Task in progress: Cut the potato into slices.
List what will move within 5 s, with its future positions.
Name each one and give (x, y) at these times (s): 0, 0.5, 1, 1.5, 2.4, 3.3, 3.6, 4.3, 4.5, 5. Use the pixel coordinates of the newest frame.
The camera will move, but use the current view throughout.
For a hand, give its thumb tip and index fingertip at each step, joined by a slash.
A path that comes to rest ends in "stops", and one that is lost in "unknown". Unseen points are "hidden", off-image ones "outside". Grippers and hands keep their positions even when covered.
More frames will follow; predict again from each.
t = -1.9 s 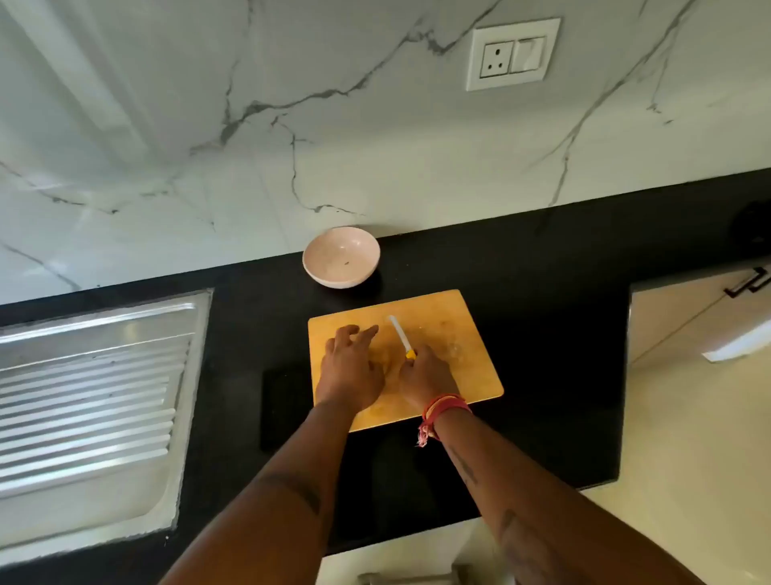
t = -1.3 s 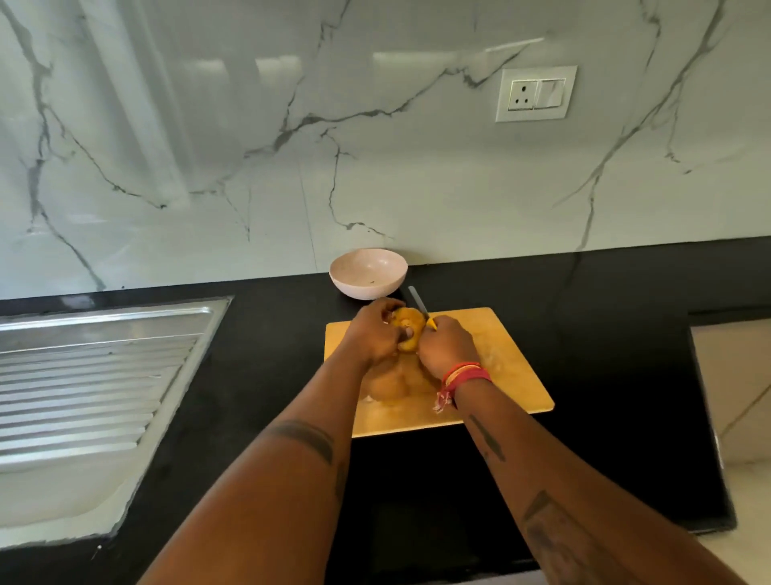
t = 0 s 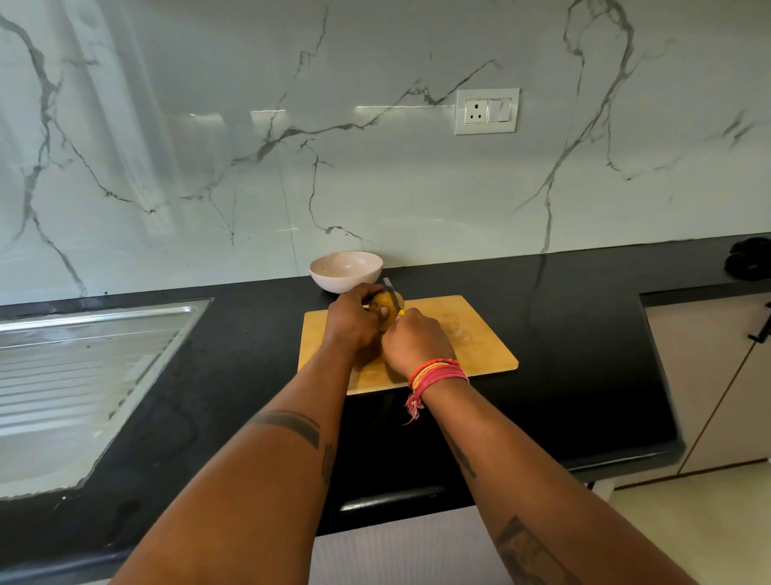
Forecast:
yellow-handled knife: (394, 298) (386, 294) (392, 311) (399, 329) hidden (395, 322) (390, 321) (380, 319) (383, 326) (390, 342)
potato: (384, 306) (382, 304) (384, 301) (386, 302) (377, 306) (377, 313) (371, 320) (371, 322) stops
left hand: (382, 311)/(380, 288) (376, 310)/(376, 289) (378, 307)/(377, 287) (377, 310)/(378, 288) (369, 305)/(368, 286) (371, 320)/(377, 298) stops
right hand: (392, 320)/(403, 326) (382, 317)/(387, 331) (381, 313)/(382, 323) (383, 319)/(386, 325) (402, 346)/(404, 361) (398, 341)/(401, 332) (394, 340)/(392, 311) (376, 336)/(379, 323) (382, 350)/(384, 342) (390, 373)/(391, 347)

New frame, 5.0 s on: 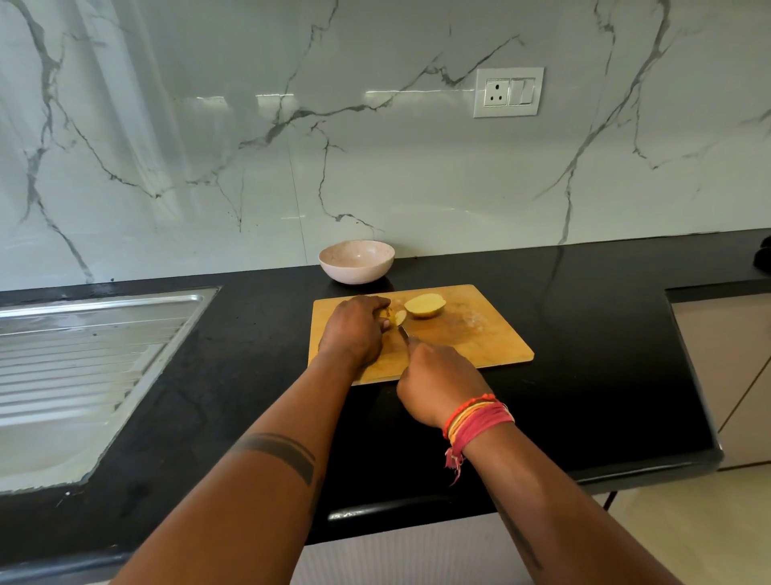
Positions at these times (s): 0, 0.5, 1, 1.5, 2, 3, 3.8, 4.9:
yellow-handled knife: (405, 337) (394, 314) (399, 325) (405, 337) (390, 311) (406, 323) (381, 311) (383, 311)
left hand: (385, 315)/(387, 293) (381, 314)/(384, 293) (378, 315)/(385, 295) (385, 315)/(384, 294) (376, 315)/(382, 294) (376, 315)/(376, 295) (370, 315)/(377, 296) (367, 316)/(373, 297)
right hand: (405, 369)/(405, 341) (394, 328)/(394, 303) (389, 333)/(390, 323) (409, 357)/(404, 337) (389, 325)/(388, 302) (407, 338)/(403, 315) (382, 325)/(385, 320) (384, 325)/(381, 305)

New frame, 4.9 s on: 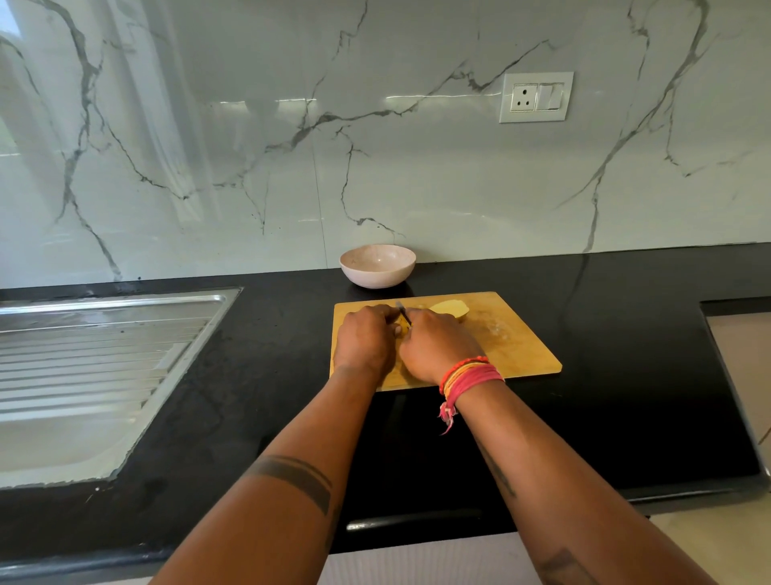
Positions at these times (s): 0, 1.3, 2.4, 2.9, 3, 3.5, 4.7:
yellow-handled knife: (406, 317) (404, 320) (411, 323) (409, 334) (409, 337) (408, 348) (401, 344)
right hand: (408, 332)/(404, 311) (406, 335)/(403, 315) (418, 341)/(411, 312) (394, 328)/(394, 319) (396, 332)/(396, 326) (417, 376)/(409, 351) (407, 372)/(402, 352)

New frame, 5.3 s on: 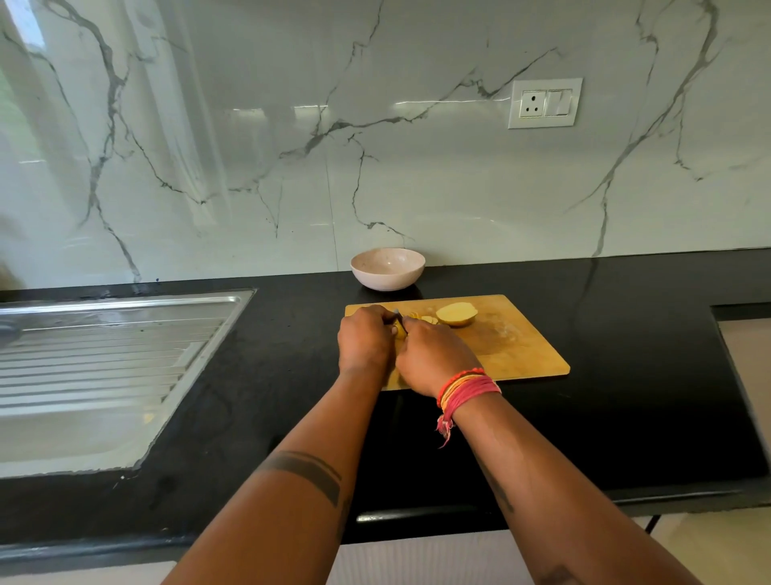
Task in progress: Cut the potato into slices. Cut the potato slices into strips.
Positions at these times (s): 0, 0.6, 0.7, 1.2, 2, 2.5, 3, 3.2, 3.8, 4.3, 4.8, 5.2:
yellow-handled knife: (401, 322) (400, 339) (403, 343) (405, 328) (396, 339) (404, 332) (397, 331) (393, 335) (399, 344) (426, 336) (475, 299) (492, 291)
potato half: (457, 314) (457, 314) (457, 314) (457, 314) (457, 314) (457, 314) (457, 314) (457, 314) (457, 314) (457, 314) (457, 314) (479, 302)
left hand: (387, 325)/(394, 314) (386, 324)/(390, 315) (385, 324)/(390, 315) (384, 325)/(389, 318) (384, 326)/(389, 320) (382, 325)/(388, 320) (379, 324)/(388, 320) (377, 325)/(387, 322) (380, 326)/(388, 322) (368, 324)/(375, 307) (452, 320)/(440, 300) (469, 308)/(462, 290)
right hand: (405, 341)/(402, 319) (407, 358)/(405, 351) (410, 367)/(409, 358) (408, 349)/(405, 324) (403, 359)/(398, 349) (411, 354)/(407, 326) (402, 345)/(397, 322) (398, 354)/(392, 336) (408, 366)/(402, 356) (434, 348)/(425, 319) (481, 316)/(480, 291) (495, 305)/(495, 286)

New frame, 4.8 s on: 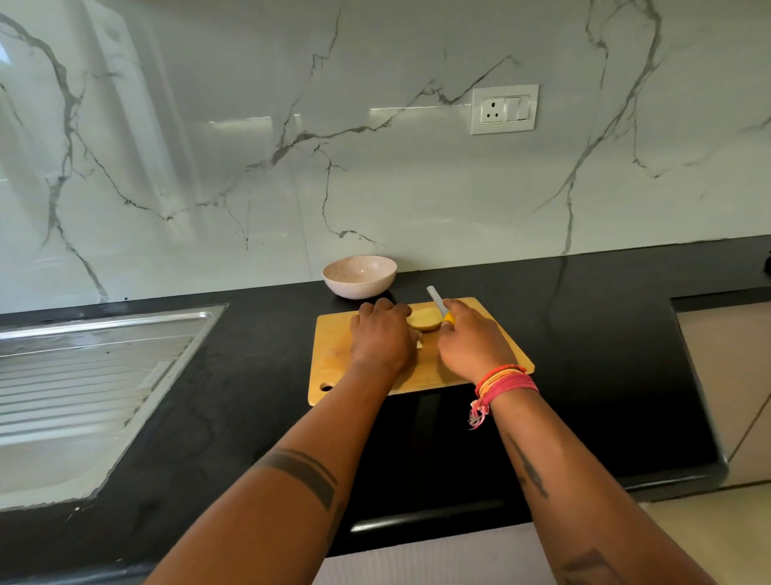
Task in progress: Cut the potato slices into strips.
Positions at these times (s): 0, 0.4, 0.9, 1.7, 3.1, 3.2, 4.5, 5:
yellow-handled knife: (440, 304) (458, 294) (467, 291) (419, 320) (397, 311) (396, 311) (367, 347) (378, 358)
potato: (377, 333) (377, 333) (377, 333) (389, 331) (384, 320) stops
potato half: (424, 318) (446, 307) (453, 302) (445, 300) stops
left hand: (420, 326)/(408, 306) (438, 313)/(431, 295) (447, 313)/(437, 293) (392, 343)/(369, 315) (370, 327)/(366, 320) (363, 326)/(363, 319) (358, 343)/(362, 344) (357, 342)/(353, 332)
right hand: (446, 320)/(445, 296) (460, 309)/(461, 289) (467, 309)/(469, 292) (407, 346)/(417, 312) (408, 320)/(409, 311) (406, 320)/(406, 312) (370, 372)/(369, 355) (379, 391)/(377, 350)

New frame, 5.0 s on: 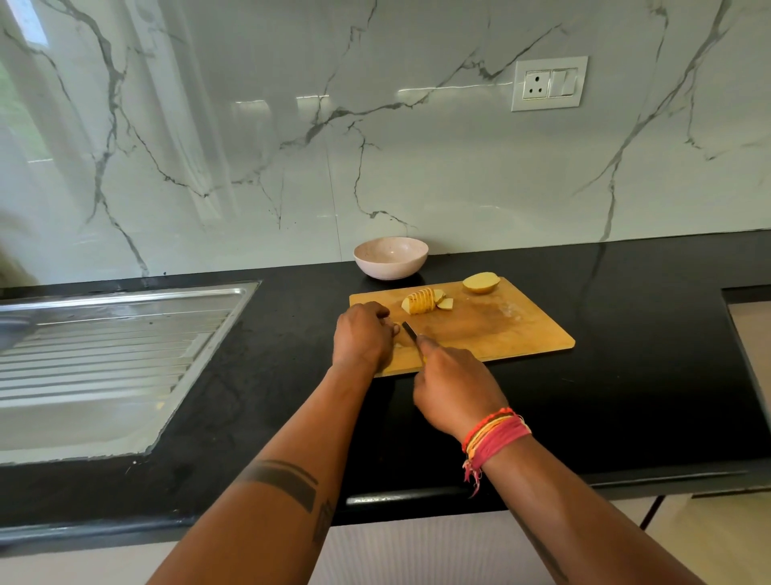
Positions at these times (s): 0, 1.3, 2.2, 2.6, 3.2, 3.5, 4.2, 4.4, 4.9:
left hand: (390, 321)/(385, 312) (386, 317)/(385, 310) (395, 324)/(397, 320) (399, 326)/(398, 320) (395, 325)/(400, 327) (394, 325)/(394, 320) (396, 324)/(392, 325) (394, 321)/(393, 321) (372, 318)/(381, 313)
right hand: (414, 369)/(412, 329) (430, 347)/(423, 311) (418, 355)/(414, 324) (414, 354)/(412, 317) (414, 374)/(412, 331) (417, 365)/(417, 320) (411, 370)/(406, 335) (424, 367)/(419, 327) (383, 362)/(385, 342)

